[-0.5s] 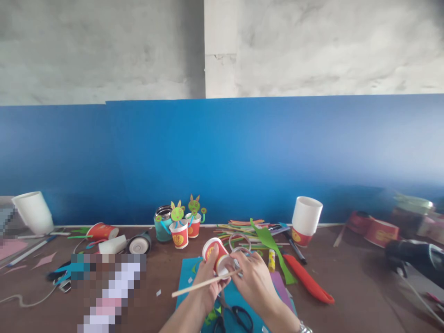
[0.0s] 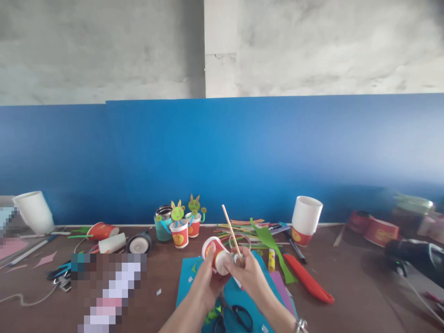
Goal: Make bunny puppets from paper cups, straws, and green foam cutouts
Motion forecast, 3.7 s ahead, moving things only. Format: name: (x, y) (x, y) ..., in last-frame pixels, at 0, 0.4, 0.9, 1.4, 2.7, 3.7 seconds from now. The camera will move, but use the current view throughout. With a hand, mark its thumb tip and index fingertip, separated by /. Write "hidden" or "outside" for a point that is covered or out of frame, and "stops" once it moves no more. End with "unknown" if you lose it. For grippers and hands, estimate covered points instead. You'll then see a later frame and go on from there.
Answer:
red and white paper cup: (216, 255) (218, 256) (221, 251) (230, 260) (202, 243) (227, 264)
wooden stick: (234, 238) (238, 238) (271, 225) (264, 240) (258, 224) (244, 252)
left hand: (216, 242)/(225, 250) (218, 244)/(227, 250) (225, 261)/(216, 238) (224, 272)/(226, 245) (212, 245)/(199, 231) (229, 270)/(223, 248)
right hand: (226, 262)/(230, 253) (226, 265)/(230, 256) (258, 233)/(250, 242) (239, 251)/(234, 258) (270, 243)/(268, 249) (239, 243)/(242, 261)

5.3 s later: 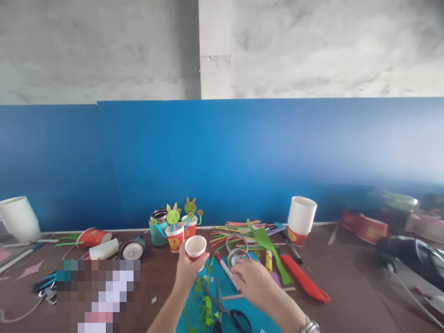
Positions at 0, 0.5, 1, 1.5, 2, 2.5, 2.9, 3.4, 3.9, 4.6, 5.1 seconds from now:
red and white paper cup: (196, 249) (194, 248) (190, 243) (189, 242) (190, 246) stops
green straw: hidden (214, 251) (214, 238) (224, 236) (224, 255) (225, 258) (224, 263) (223, 260) (224, 265) (201, 242) (204, 244)
left hand: (205, 252)/(193, 241) (199, 251)/(185, 238) (210, 245)/(208, 237) (211, 245)/(209, 239) (219, 257)/(226, 253) (222, 260)/(230, 259) (224, 264)/(223, 283) (220, 262)/(222, 272) (228, 264)/(220, 287) (201, 237)/(205, 236) (206, 238)/(211, 240)
right hand: (238, 266)/(234, 277) (222, 245)/(217, 242) (225, 240)/(222, 239) (236, 249)/(231, 250) (232, 254)/(227, 257) (230, 257)/(225, 265) (225, 262)/(225, 276) (229, 260)/(224, 262) (226, 264)/(224, 275) (215, 239)/(216, 232) (227, 215)/(223, 218)

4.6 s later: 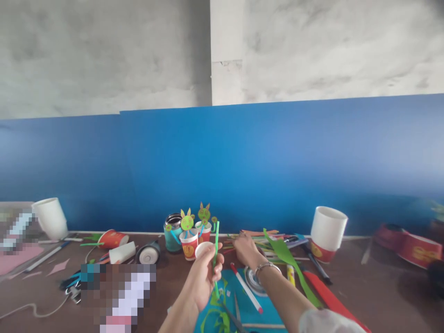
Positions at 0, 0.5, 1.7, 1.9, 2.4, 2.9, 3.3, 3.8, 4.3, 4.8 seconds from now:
green straw: (216, 252) (219, 254) (239, 261) (239, 260) (239, 255) (239, 260) (239, 255) (238, 259) (237, 257) (236, 255)
red straw: hidden (249, 226) (254, 262) (255, 262) (252, 261) (255, 260) (253, 262) stops
left hand: (216, 246)/(220, 245) (221, 248)/(226, 251) (238, 260)/(242, 276) (238, 260)/(240, 276) (235, 258)/(236, 274) (237, 259)/(242, 277) (238, 260)/(237, 278) (236, 261)/(237, 276) (236, 261)/(238, 275) (234, 262)/(235, 278)
right hand: (228, 248)/(229, 240) (243, 224)/(238, 227) (235, 249)/(242, 262) (235, 249)/(237, 261) (232, 252)/(240, 272) (234, 247)/(240, 263) (231, 253)/(238, 273) (235, 249)/(233, 265) (234, 251)/(230, 261) (232, 253)/(238, 278)

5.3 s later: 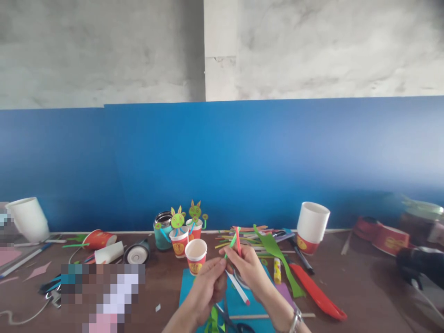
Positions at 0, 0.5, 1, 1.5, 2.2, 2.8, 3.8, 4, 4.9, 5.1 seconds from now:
green straw: (226, 255) (229, 251) (229, 251) (228, 250) (229, 253) (228, 250) (203, 259) (203, 259) stops
red straw: (240, 255) (242, 256) (244, 255) (241, 257) (243, 255) (241, 257) (238, 267) (231, 269) (222, 260) (221, 258)
left hand: (225, 258)/(228, 272) (225, 256)/(228, 270) (226, 258)/(227, 274) (225, 256)/(225, 272) (225, 258)/(228, 274) (225, 257)/(225, 275) (207, 243)/(210, 248) unknown
right hand: (223, 246)/(219, 256) (224, 247)/(223, 264) (224, 247)/(225, 263) (221, 250)/(228, 273) (224, 246)/(222, 258) (222, 250)/(225, 271) (225, 252)/(222, 267) (223, 261)/(221, 275) (218, 260)/(221, 277) (219, 258)/(219, 275)

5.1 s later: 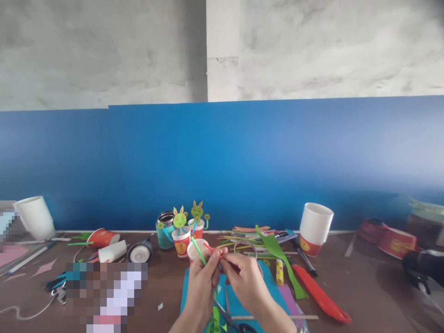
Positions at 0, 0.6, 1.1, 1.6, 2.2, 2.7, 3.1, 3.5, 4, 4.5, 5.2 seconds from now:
left hand: (220, 250)/(224, 252) (217, 248)/(219, 247) (221, 250)/(223, 257) (225, 253)/(227, 261) (222, 250)/(226, 254) (226, 253)/(229, 258) (222, 249)/(225, 251) (225, 252)/(223, 267) (222, 249)/(223, 254) (226, 252)/(227, 261) (224, 252)/(226, 254)

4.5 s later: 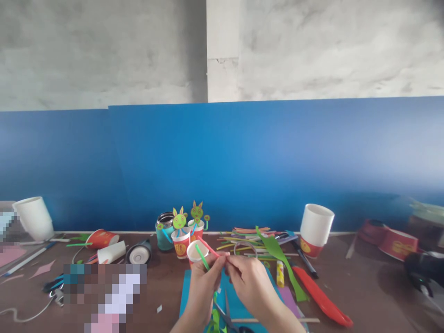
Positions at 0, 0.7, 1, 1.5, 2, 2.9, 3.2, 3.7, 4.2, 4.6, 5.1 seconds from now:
green straw: (207, 268) (206, 267) (206, 269) (213, 265) (226, 280) (225, 288) stops
red straw: (223, 259) (223, 257) (221, 258) (223, 262) (231, 275) (228, 284) stops
left hand: (226, 254)/(227, 263) (224, 253)/(226, 256) (225, 254)/(228, 255) (230, 256)/(231, 266) (233, 271)/(239, 280) unknown
right hand: (228, 260)/(225, 276) (228, 259)/(227, 275) (228, 262)/(228, 279) (232, 249)/(230, 258) (223, 256)/(224, 271) (241, 237)/(242, 233) (244, 243)/(245, 239) (241, 236)/(241, 233) (242, 236)/(240, 238) (245, 237)/(245, 232) (248, 233)/(243, 234)

